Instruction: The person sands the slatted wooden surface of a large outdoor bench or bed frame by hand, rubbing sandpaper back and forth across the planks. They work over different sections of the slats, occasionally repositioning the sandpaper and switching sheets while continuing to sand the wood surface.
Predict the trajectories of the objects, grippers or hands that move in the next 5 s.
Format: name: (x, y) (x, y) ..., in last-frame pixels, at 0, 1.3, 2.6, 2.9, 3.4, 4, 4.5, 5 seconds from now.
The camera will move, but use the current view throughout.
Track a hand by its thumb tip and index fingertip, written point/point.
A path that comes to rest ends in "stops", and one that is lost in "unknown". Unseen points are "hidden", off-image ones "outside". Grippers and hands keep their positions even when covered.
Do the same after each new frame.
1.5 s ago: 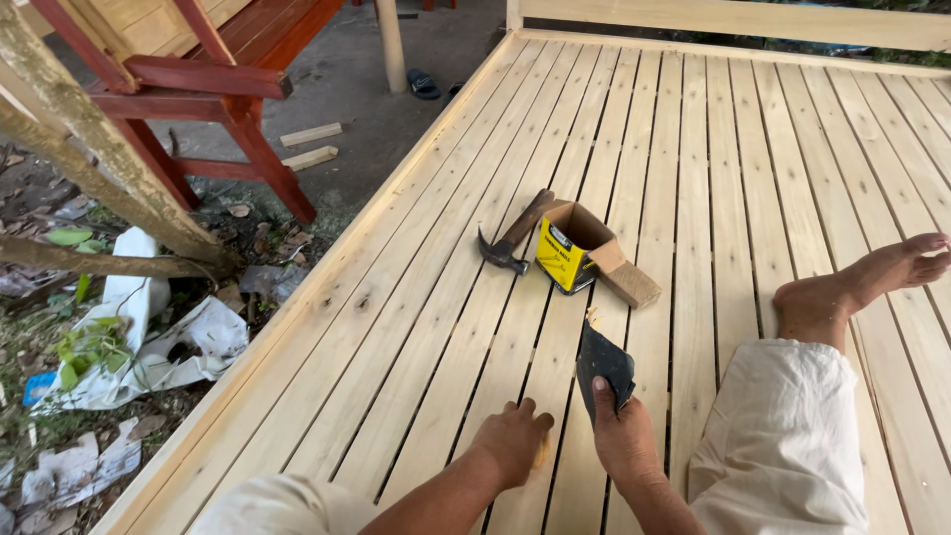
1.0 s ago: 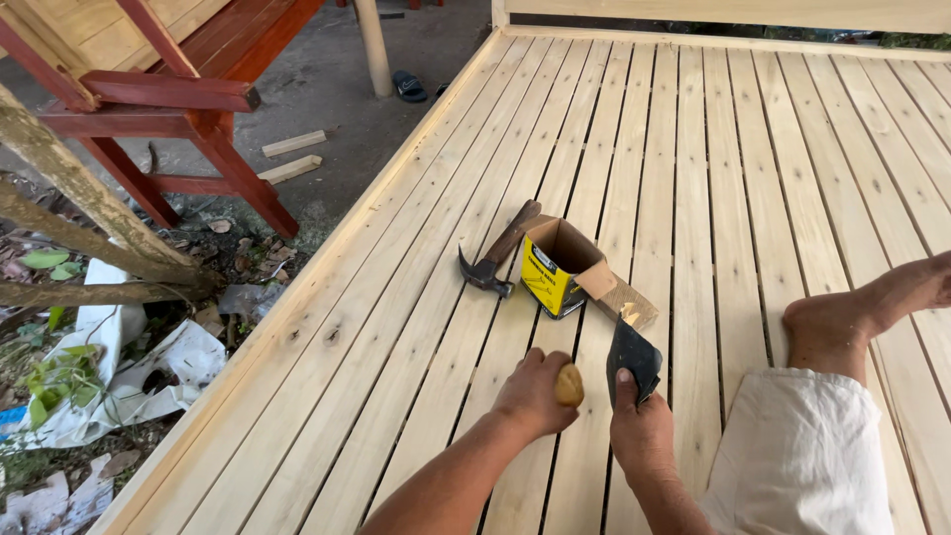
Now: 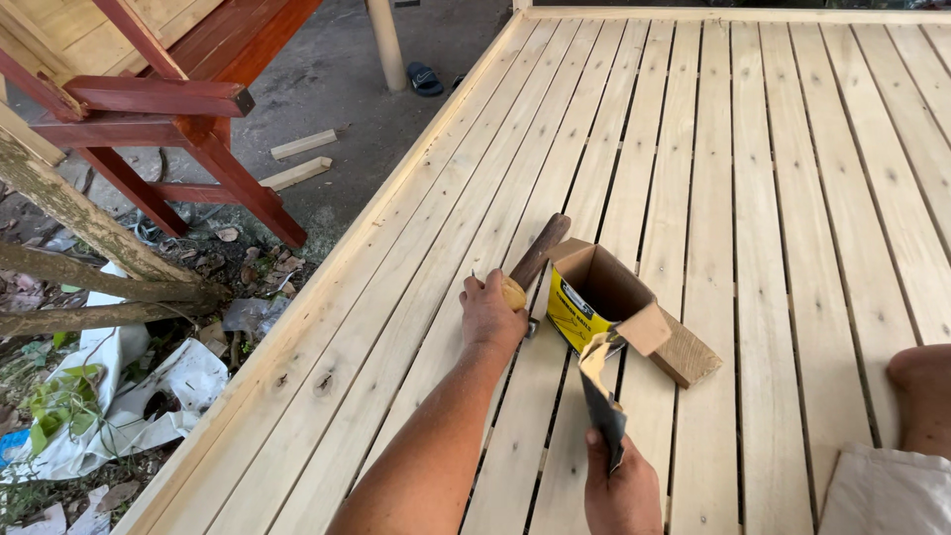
sandpaper sheet, black with tan backing: (602, 394) (453, 480) (470, 434) (434, 387) (430, 364) (423, 386) (400, 372) (456, 310)
left hand: (524, 316)/(502, 274) (391, 407)/(384, 371) (386, 389)/(374, 369) (373, 374)/(368, 383) (336, 377)/(310, 356) (316, 389)/(321, 367) (309, 391)/(314, 374) (350, 380)/(348, 366)
right hand: (594, 437)/(599, 427) (422, 484)/(396, 448) (418, 455)/(414, 421) (403, 455)/(403, 414) (406, 418)/(389, 374) (399, 432)/(385, 390) (378, 424)/(364, 383) (428, 350)/(412, 313)

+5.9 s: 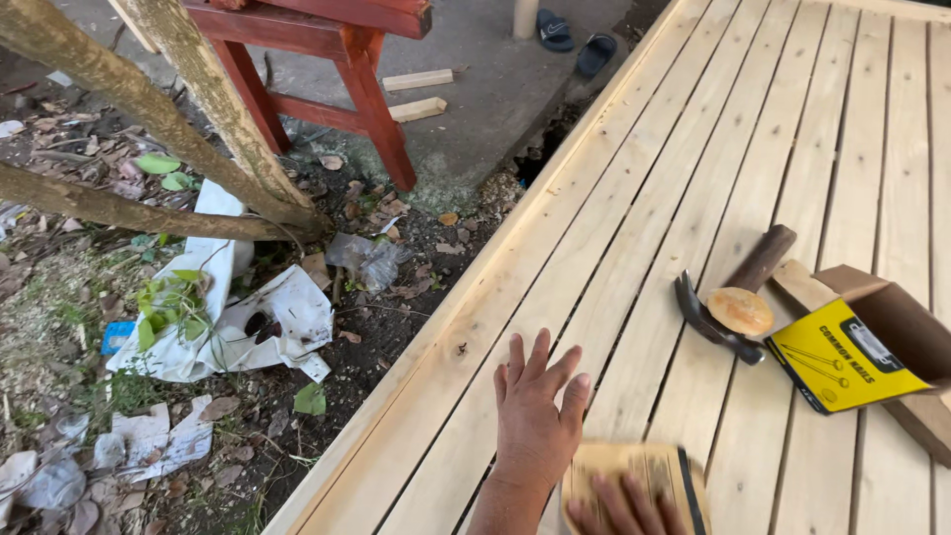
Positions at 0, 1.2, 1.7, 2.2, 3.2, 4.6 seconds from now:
sandpaper sheet, black with tan backing: (635, 490) (610, 517) (585, 515) (586, 483) (648, 436) (708, 445)
left hand: (583, 381)/(571, 354) (569, 374)/(558, 354) (530, 350)/(535, 352) (520, 346)/(528, 341) (541, 362)/(545, 359) (585, 396)/(564, 357)
right hand: (584, 508)/(577, 485) outside/(556, 509) outside/(530, 525) (547, 502)/(537, 487) (606, 448)/(600, 402) (655, 463)/(651, 412)

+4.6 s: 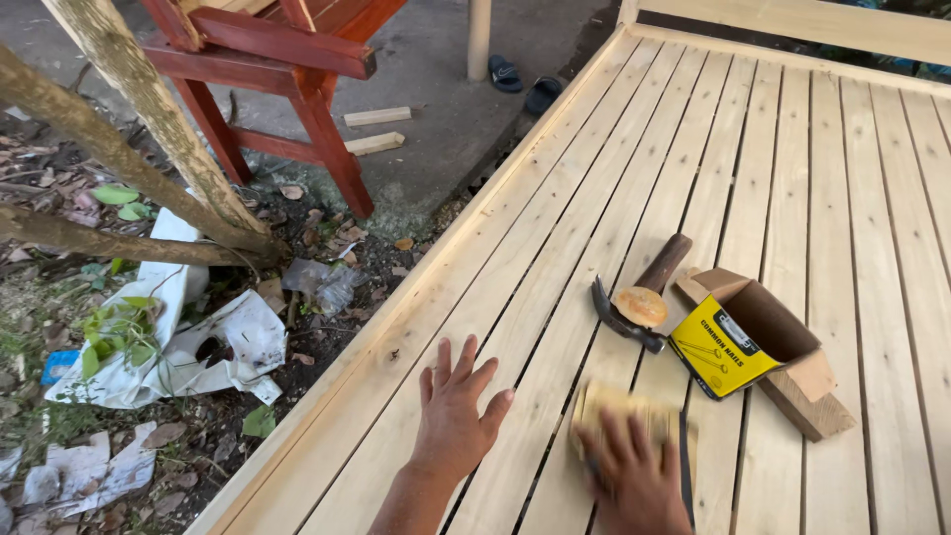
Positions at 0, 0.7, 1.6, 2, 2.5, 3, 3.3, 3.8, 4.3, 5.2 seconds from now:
sandpaper sheet, black with tan backing: (635, 443) (559, 421) (545, 396) (535, 479) (504, 471) (491, 474) (478, 347) (501, 333) (491, 327) (444, 399)
left hand: (511, 395)/(495, 362) (507, 385)/(488, 358) (496, 384)/(468, 341) (495, 382)/(468, 344) (459, 360)/(444, 341) (419, 348)/(403, 333) (400, 349)/(388, 333) (374, 350)/(362, 333) (387, 364)/(375, 340) (397, 367)/(386, 344)
right hand: (588, 464)/(584, 415) (517, 476)/(505, 421) (514, 439)/(502, 391) (503, 484)/(492, 448) (468, 478)/(456, 445) (456, 475)/(441, 438) (448, 390)/(437, 348) (469, 362)/(463, 324) (457, 350)/(448, 317) (427, 385)/(399, 369)

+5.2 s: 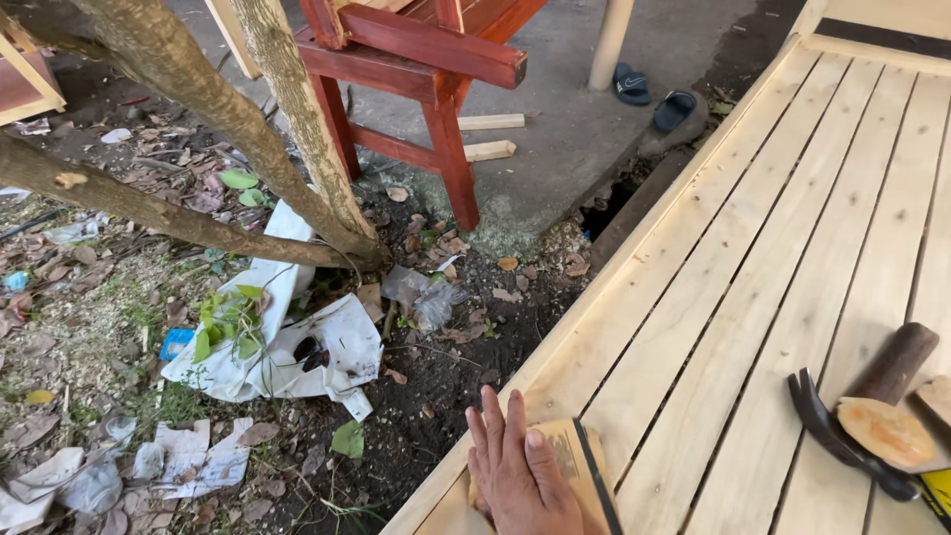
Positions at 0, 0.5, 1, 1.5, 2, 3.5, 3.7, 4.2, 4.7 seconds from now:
sandpaper sheet, black with tan backing: (565, 468) (549, 487) (560, 470) (551, 485) (571, 470) (598, 422) (617, 468) (623, 488) (687, 521)
left hand: (527, 432)/(510, 396) (520, 428)/(504, 392) (515, 427)/(500, 389) (496, 419)/(484, 384) (502, 415)/(486, 380) (498, 410)/(485, 381) (512, 413)/(499, 383) (518, 414)/(505, 385) (593, 428)/(586, 398)
right hand: (546, 448)/(513, 420) (526, 455)/(500, 414) (527, 451)/(512, 406) (512, 457)/(500, 410) (530, 449)/(521, 402) (551, 450)/(549, 409) (560, 492)/(556, 444) (566, 511)/(567, 468) (630, 507)/(624, 452)

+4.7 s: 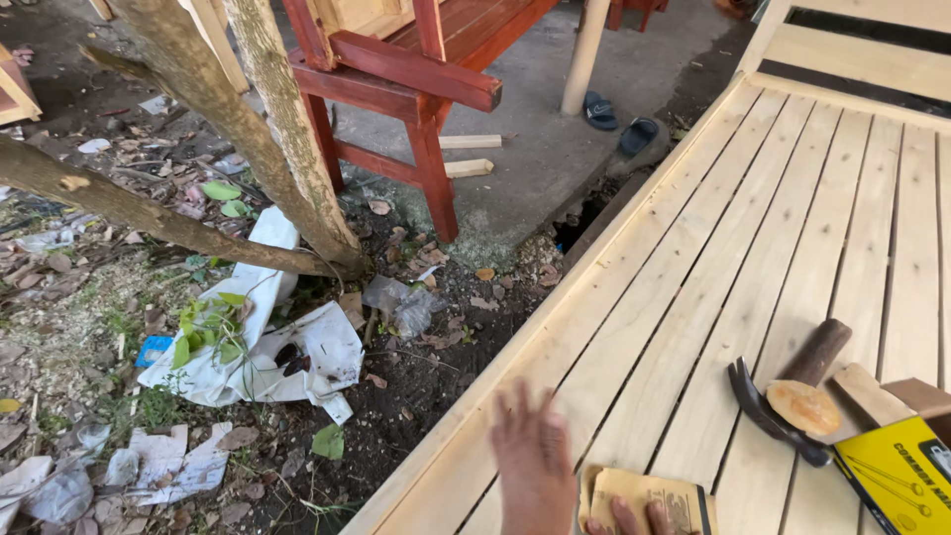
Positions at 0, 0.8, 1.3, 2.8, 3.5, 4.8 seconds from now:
sandpaper sheet, black with tan backing: (648, 508) (723, 469) outside outside outside (805, 524)
left hand: (559, 417)/(554, 393) (675, 503)/(621, 406) (670, 491)/(617, 398) (634, 501)/(636, 445) (649, 500)/(641, 464) (633, 498)/(621, 472)
right hand: (597, 499)/(591, 447) (673, 508)/(670, 458) outside/(663, 521) outside outside outside/(739, 500)

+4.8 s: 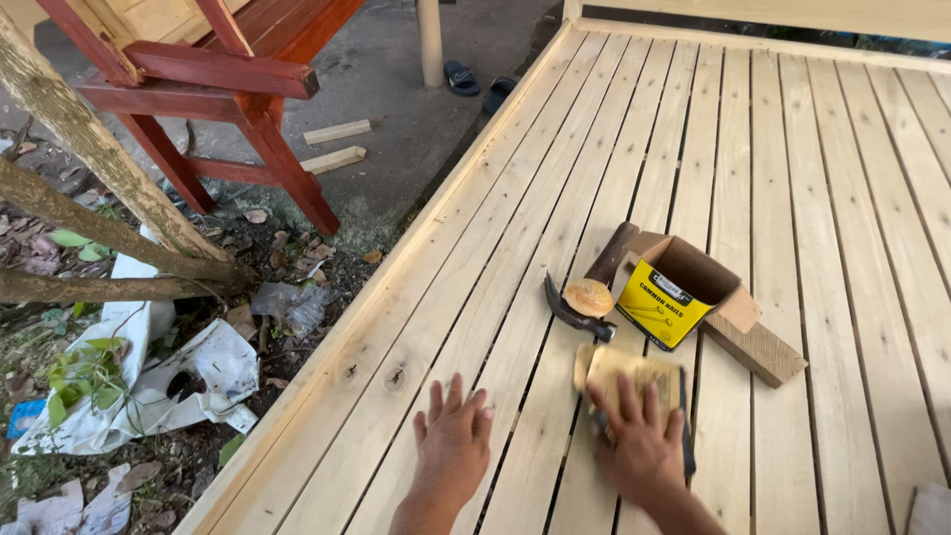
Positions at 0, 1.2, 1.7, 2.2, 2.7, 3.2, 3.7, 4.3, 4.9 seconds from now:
sandpaper sheet, black with tan backing: (635, 394) (505, 414) (495, 405) (433, 342) (410, 330) (399, 301) (438, 246) (459, 213) (442, 238)
left hand: (487, 412)/(482, 396) (463, 382)/(415, 360) (477, 392)/(428, 349) (415, 376)/(417, 356) (430, 360)/(433, 350) (427, 315)/(431, 305) (460, 253)/(464, 251) (475, 227)/(479, 227) (456, 254)/(460, 256)
right hand: (594, 435)/(587, 391) (476, 443)/(479, 405) (520, 375)/(503, 374) (520, 344)/(515, 335) (497, 375)/(496, 357) (489, 314)/(501, 304) (483, 321)/(495, 317) (485, 330)/(491, 326) (500, 316)/(499, 311)

